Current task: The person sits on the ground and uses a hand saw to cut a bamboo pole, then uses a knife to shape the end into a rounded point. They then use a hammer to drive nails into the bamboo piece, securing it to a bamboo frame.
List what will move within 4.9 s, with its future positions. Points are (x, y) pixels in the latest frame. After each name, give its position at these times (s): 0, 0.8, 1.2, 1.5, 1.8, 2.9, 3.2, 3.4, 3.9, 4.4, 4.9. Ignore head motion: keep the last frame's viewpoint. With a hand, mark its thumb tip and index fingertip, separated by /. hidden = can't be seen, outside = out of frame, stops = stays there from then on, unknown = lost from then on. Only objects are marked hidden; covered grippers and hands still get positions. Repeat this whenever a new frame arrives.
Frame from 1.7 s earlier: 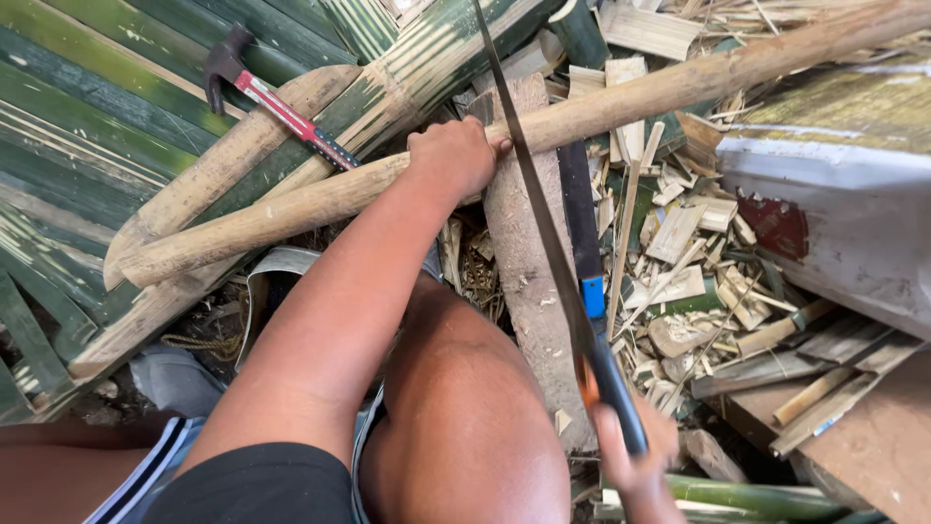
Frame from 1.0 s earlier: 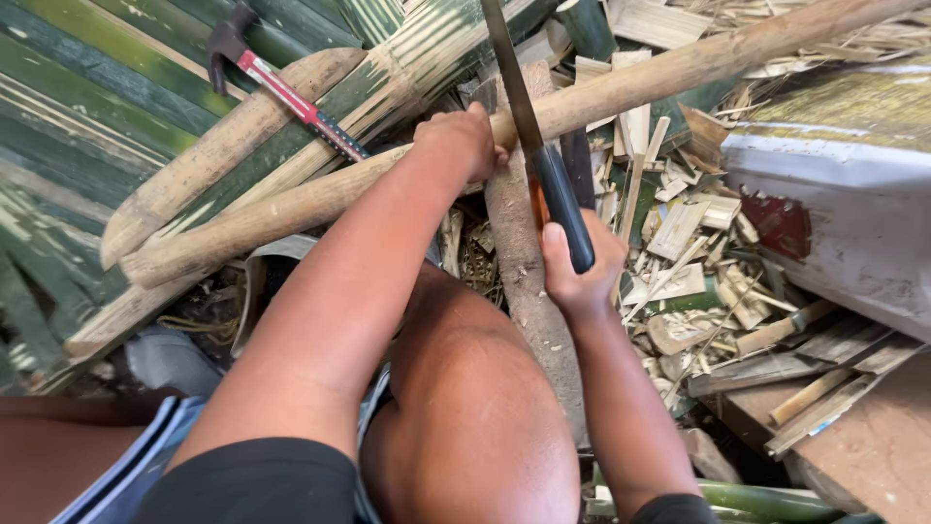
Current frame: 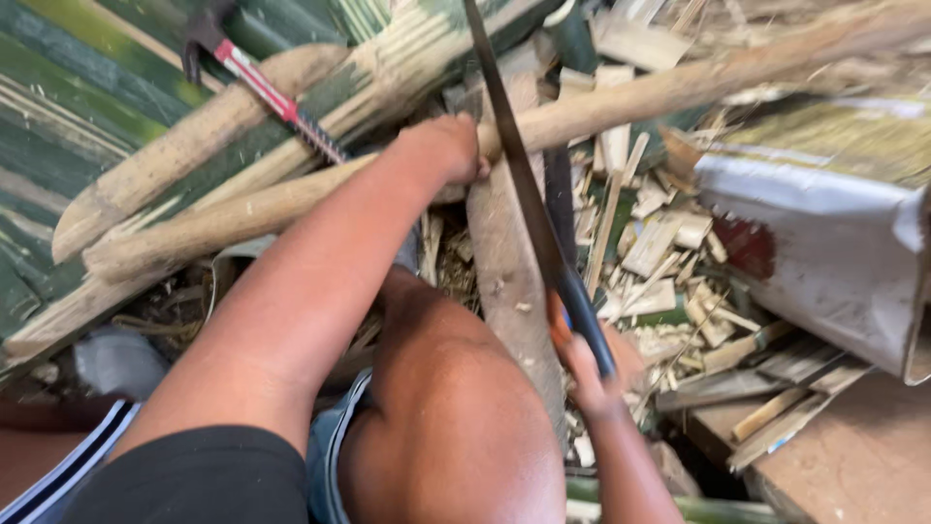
hand saw with orange and black handle: (535, 226) (533, 206) (524, 181) (544, 246) (536, 217) (653, 160) stops
machete with blue handle: (560, 204) (560, 204) (560, 204) (560, 204) (560, 204) (618, 244) (614, 254) (577, 219) (461, 98) (464, 233) (660, 316)
long tan bamboo pole: (502, 138) (489, 138) (494, 158) (496, 155) (501, 164) outside stops
cut tan bamboo slat: hidden hidden hidden hidden hidden (425, 249) (392, 242) (363, 254) (390, 206) (398, 203) (389, 208)
left hand: (489, 170)/(458, 131) (489, 175)/(450, 134) (491, 191)/(454, 144) (492, 181)/(454, 147) (500, 193)/(464, 157) (473, 206)/(481, 217) (454, 184)/(460, 204) (444, 189)/(442, 206) (438, 184)/(421, 185) (436, 191)/(416, 194) (421, 204)/(402, 193)
right hand: (570, 339)/(575, 333) (568, 322)/(566, 334) (561, 293)/(559, 299) (585, 379)/(579, 371) (562, 310)/(565, 328) (597, 309)/(617, 303) (602, 315)/(630, 310) (559, 321)/(590, 307) (459, 222)/(497, 215) (449, 245)/(470, 238) (456, 282)/(485, 267)

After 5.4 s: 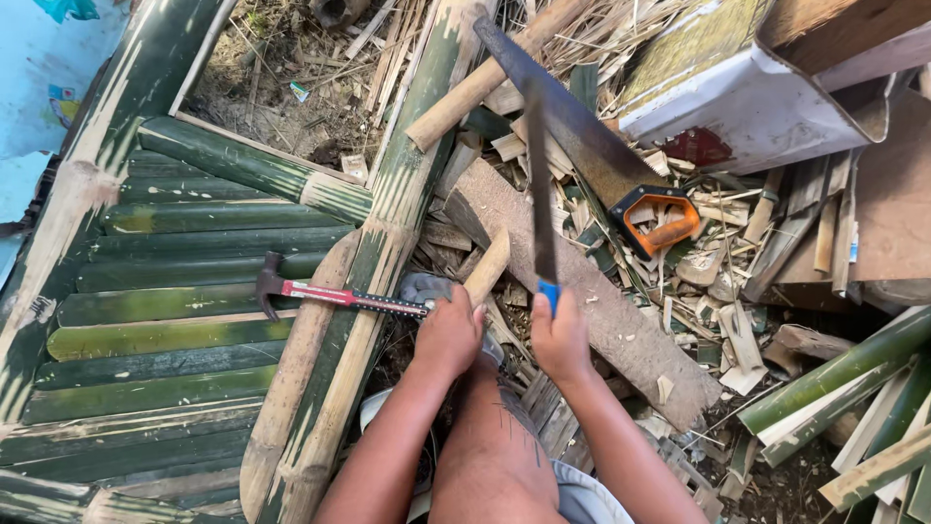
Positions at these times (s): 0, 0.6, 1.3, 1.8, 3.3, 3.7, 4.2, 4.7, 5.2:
machete with blue handle: (541, 204) (551, 181) (634, 185) (515, 209) (560, 211) (531, 225) (537, 220) (520, 240) (522, 245)
cut tan bamboo slat: (458, 320) (461, 317) (461, 321) (451, 330) (495, 385) (487, 385) (468, 392) (464, 394) (471, 373)
left hand: (483, 306)/(459, 298) (487, 306)/(466, 303) (488, 309)/(464, 304) (489, 317)/(454, 291) (509, 281)/(500, 303) (512, 295)/(488, 302) (503, 314)/(483, 314) (503, 335)/(478, 322) (501, 346)/(472, 313)
right hand: (541, 297)/(548, 300) (541, 302)/(550, 295) (552, 306)/(556, 291) (522, 293)/(528, 305) (537, 321)/(533, 319) (527, 311)/(532, 313) (531, 317)/(532, 322) (522, 323)/(531, 332) (525, 323)/(535, 328)

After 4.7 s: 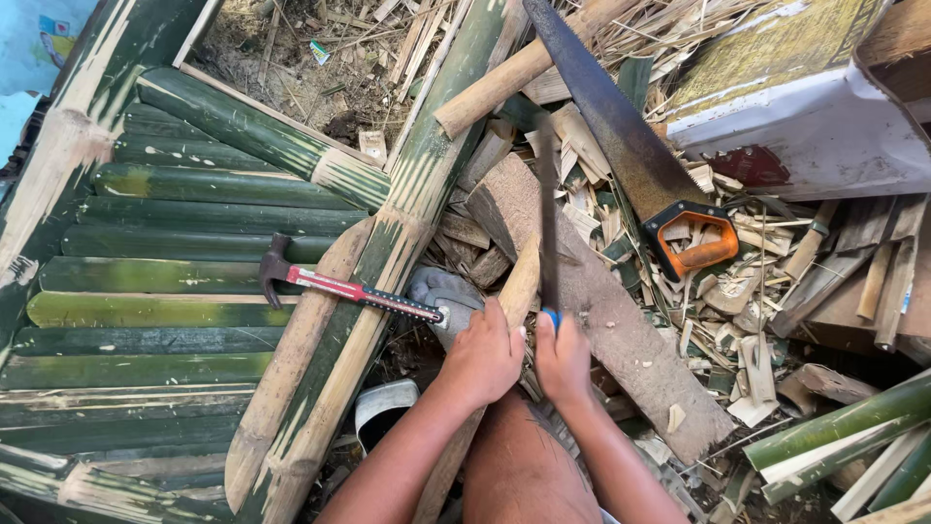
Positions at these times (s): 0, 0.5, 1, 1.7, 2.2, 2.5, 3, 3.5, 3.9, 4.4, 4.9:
machete with blue handle: (548, 226) (550, 231) (568, 231) (510, 251) (580, 238) (537, 227) (571, 219) (566, 202) (566, 201) (780, 199) (797, 204)
cut tan bamboo slat: (476, 386) (484, 362) (483, 357) (446, 351) (461, 361) (451, 370) (410, 161) (395, 130) (394, 95) (363, 93) (383, 80)
left hand: (523, 329)/(497, 311) (519, 339)/(491, 300) (516, 339)/(488, 297) (484, 335)/(463, 311) (493, 339)/(480, 313) (496, 353)/(483, 326) (431, 111)/(379, 87) (468, 136)/(410, 97) (528, 176)/(486, 146) (509, 170)/(455, 147) (522, 171)/(464, 152)
right hand: (542, 316)/(549, 325) (544, 315)/(554, 321) (550, 314)/(550, 324) (553, 336)/(571, 334) (604, 314)/(624, 306) (593, 305)/(611, 302) (576, 308)/(587, 314) (583, 317)/(599, 287) (587, 298)/(600, 263) (633, 332)/(637, 310) (639, 333)/(630, 323)

